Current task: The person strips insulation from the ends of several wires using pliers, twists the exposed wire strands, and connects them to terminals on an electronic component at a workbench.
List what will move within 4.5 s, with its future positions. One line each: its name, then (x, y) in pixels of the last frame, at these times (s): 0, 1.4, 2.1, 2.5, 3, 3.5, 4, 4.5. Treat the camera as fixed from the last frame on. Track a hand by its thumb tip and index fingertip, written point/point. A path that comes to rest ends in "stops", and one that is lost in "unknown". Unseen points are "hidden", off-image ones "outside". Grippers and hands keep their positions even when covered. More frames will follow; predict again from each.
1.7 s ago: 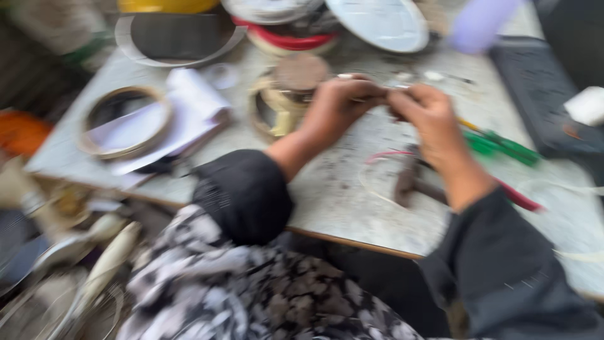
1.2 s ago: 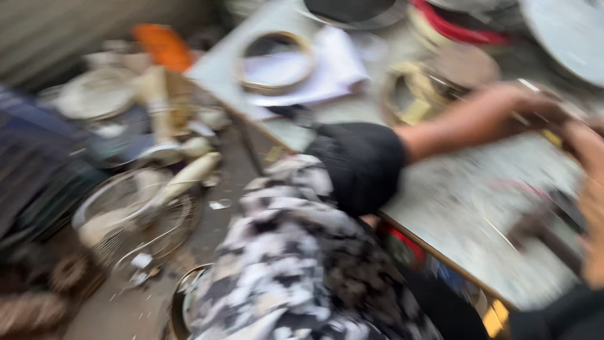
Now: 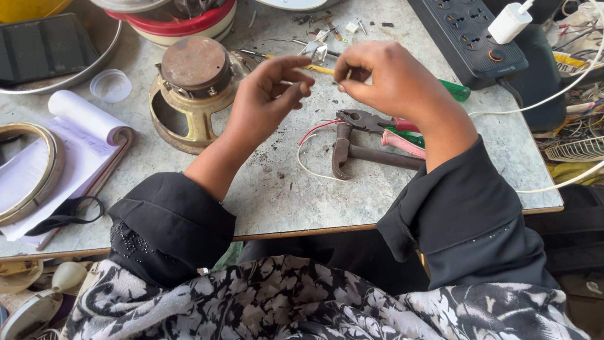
pliers with red and pink handles: (379, 126) (425, 32) (301, 66) (311, 76) (320, 88) (326, 85) (333, 79) (330, 72)
small metal component: (337, 79) hidden (362, 26) (362, 39) (354, 55) (355, 58) (378, 41) (395, 22)
left hand: (304, 84)/(308, 60) (352, 138)/(352, 77) (308, 84)/(282, 69) (310, 94)/(281, 94) (328, 108)/(314, 69) (323, 108)/(314, 78) (326, 104)/(307, 87) (315, 103)/(301, 91)
right hand: (341, 86)/(338, 75) outside (370, 33)/(372, 18) (370, 41)/(375, 34) (363, 55)/(368, 52) (357, 63)/(361, 52) (319, 95)/(324, 50) (344, 86)/(343, 32)

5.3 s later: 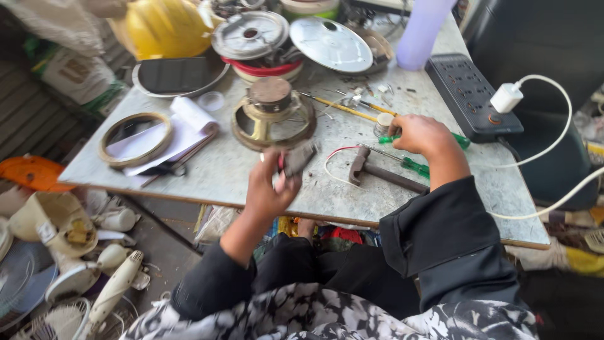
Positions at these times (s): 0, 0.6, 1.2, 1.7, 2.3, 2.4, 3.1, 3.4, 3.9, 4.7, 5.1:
pliers with red and pink handles: (291, 162) (257, 274) outside outside (212, 310) (209, 301) (208, 293) (205, 296) (201, 308) (199, 298) (203, 295)
screwdriver with dark green handle: (404, 162) (418, 156) outside outside outside outside outside outside (289, 328) (297, 322) (295, 319)
small metal component: (332, 165) (282, 234) outside outside (242, 275) (236, 266) (238, 258) (237, 262) (243, 276) (237, 263) (240, 263)
left hand: (297, 174)/(286, 153) (253, 307)/(248, 290) outside outside (210, 330)/(200, 321) (205, 325)/(193, 316) (204, 318)/(190, 310) (203, 321)/(189, 310) (199, 323)/(176, 321) (198, 316)/(175, 313) (201, 314)/(176, 311)
right hand: (395, 149)/(395, 133) (411, 163)/(419, 150) outside outside outside/(282, 326) outside/(278, 323) outside/(270, 320) outside/(272, 321) (299, 339)/(287, 308) (302, 329)/(307, 314) (301, 323)/(303, 310)

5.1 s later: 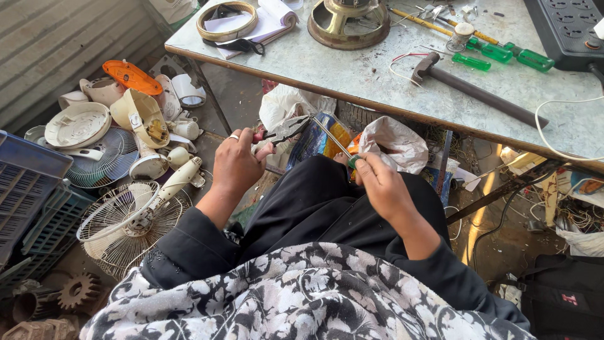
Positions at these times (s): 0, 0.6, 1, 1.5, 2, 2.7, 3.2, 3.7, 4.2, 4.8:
pliers with red and pink handles: (277, 133) (275, 131) (274, 132) (273, 132) (272, 127) (312, 99) (311, 98) (312, 92) (361, 155) (366, 163)
screwdriver with dark green handle: (350, 158) (349, 155) (349, 156) (348, 158) (346, 161) (415, 173) (412, 170) (410, 169) (479, 193) (486, 171)
small metal component: (311, 115) (310, 112) (309, 111) (310, 113) (311, 109) (385, 93) (382, 93) (378, 79) (430, 172) (430, 178)
left hand: (273, 147)/(255, 140) (273, 146)/(254, 139) (270, 145)/(254, 138) (271, 145)/(252, 138) (268, 141)/(249, 131) (299, 87)/(279, 78) (279, 81)/(276, 77) (303, 93)/(278, 83) (357, 163)/(334, 126) (358, 174)/(342, 134)
right hand: (354, 163)/(356, 158) (347, 163)/(355, 149) (347, 165)/(353, 150) (349, 165)/(351, 148) (351, 168)/(343, 153) (410, 189)/(419, 166) (399, 184)/(418, 165) (398, 183)/(417, 165) (433, 186)/(439, 173) (446, 178)/(437, 176)

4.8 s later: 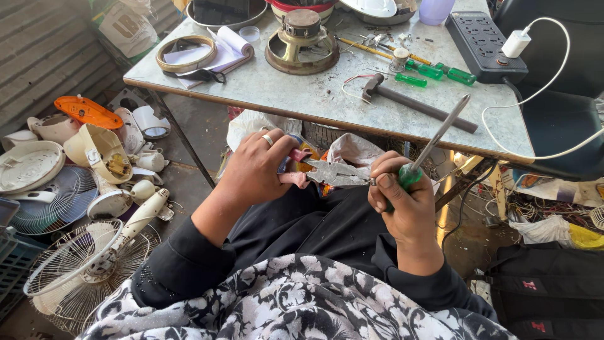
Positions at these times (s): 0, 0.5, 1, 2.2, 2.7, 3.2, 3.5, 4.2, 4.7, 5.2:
pliers with red and pink handles: (318, 172) (319, 170) (322, 159) (256, 120) (256, 117) stops
screwdriver with dark green handle: (413, 168) (417, 170) (413, 170) (342, 180) (343, 180) (343, 180) (342, 179) (345, 172) (343, 170) (340, 170)
small metal component: (372, 179) (374, 176) hidden (311, 104) (311, 103) stops
left hand: (312, 182)/(294, 148) (312, 177)/(297, 150) (310, 167)/(287, 141) (240, 120)/(225, 114) (241, 119)/(223, 113) (247, 119)/(228, 113) (246, 117)/(222, 114) (226, 112)/(214, 107) (228, 111)/(216, 103) (218, 117)/(213, 108)
right hand: (383, 178)/(377, 177) (384, 175)/(377, 172) (384, 179)/(395, 154) (353, 194)/(343, 171) (354, 194)/(343, 171) (354, 193)/(343, 172) (354, 193)/(342, 171) (342, 189)/(341, 162) (346, 182)/(341, 166) (338, 182)/(332, 161)

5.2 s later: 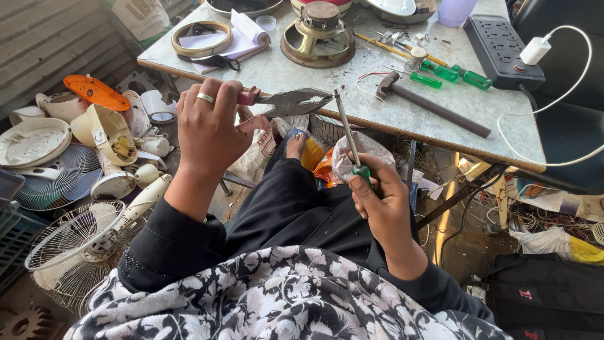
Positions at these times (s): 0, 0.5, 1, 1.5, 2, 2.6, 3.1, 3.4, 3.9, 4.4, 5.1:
pliers with red and pink handles: (277, 104) (261, 108) (240, 111) (221, 116) (225, 116) (241, 141) (248, 150) (252, 153) (271, 172) (273, 174) (229, 130)
screwdriver with dark green handle: (360, 167) (345, 163) (328, 161) (316, 161) (319, 161) (355, 154) (378, 179) (373, 184) (360, 176) (355, 171) (350, 154)
small metal component: (335, 94) (316, 96) (293, 94) (275, 97) (281, 99) (301, 135) (309, 151) (314, 158) (332, 185) (312, 156) (286, 117)
left hand: (243, 104)/(240, 94) (254, 116)/(221, 100) (239, 125)/(196, 106) (218, 127)/(173, 114) (222, 123)/(178, 113) (233, 137)/(198, 123) (238, 138)/(205, 123) (229, 132)/(209, 126) (242, 143)/(237, 139) (259, 152)/(238, 145) (208, 134)/(202, 119)
right hand: (358, 179)/(352, 158) (345, 174)/(343, 149) (324, 171)/(320, 149) (316, 172)/(310, 151) (323, 173)/(319, 156) (355, 163)/(354, 141) (382, 183)/(376, 158) (387, 190)/(379, 165) (361, 181)/(357, 165) (364, 170)/(363, 156) (351, 167)/(348, 147)

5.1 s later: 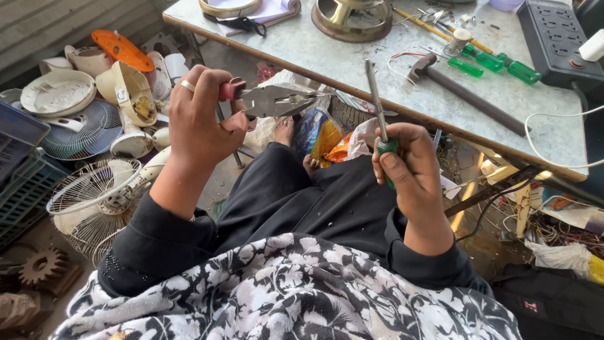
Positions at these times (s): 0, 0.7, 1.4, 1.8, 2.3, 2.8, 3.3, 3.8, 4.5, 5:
pliers with red and pink handles: (257, 101) (229, 104) (241, 147) (284, 176) (279, 175) (257, 180) (261, 188) (256, 181) (326, 100) (409, 45)
screwdriver with dark green handle: (385, 142) (343, 222) (419, 109) (348, 137) (318, 118) (348, 5) outside outside hidden hidden
left hand: (234, 103)/(230, 85) (219, 126)/(211, 117) (251, 169)/(244, 163) (279, 200)/(276, 185) (279, 204)/(281, 182) (261, 213)/(272, 190) (262, 192)/(277, 193) (255, 197)/(265, 183) (322, 117)/(320, 76) (404, 53)/(407, 35)
right hand: (385, 156)/(384, 134) (350, 233)/(341, 222) (404, 117)/(408, 104) (328, 152)/(322, 136) (301, 129)/(306, 131) (337, 9)/(345, 3) outside outside (487, 44)/(482, 45) (478, 52)/(468, 47)

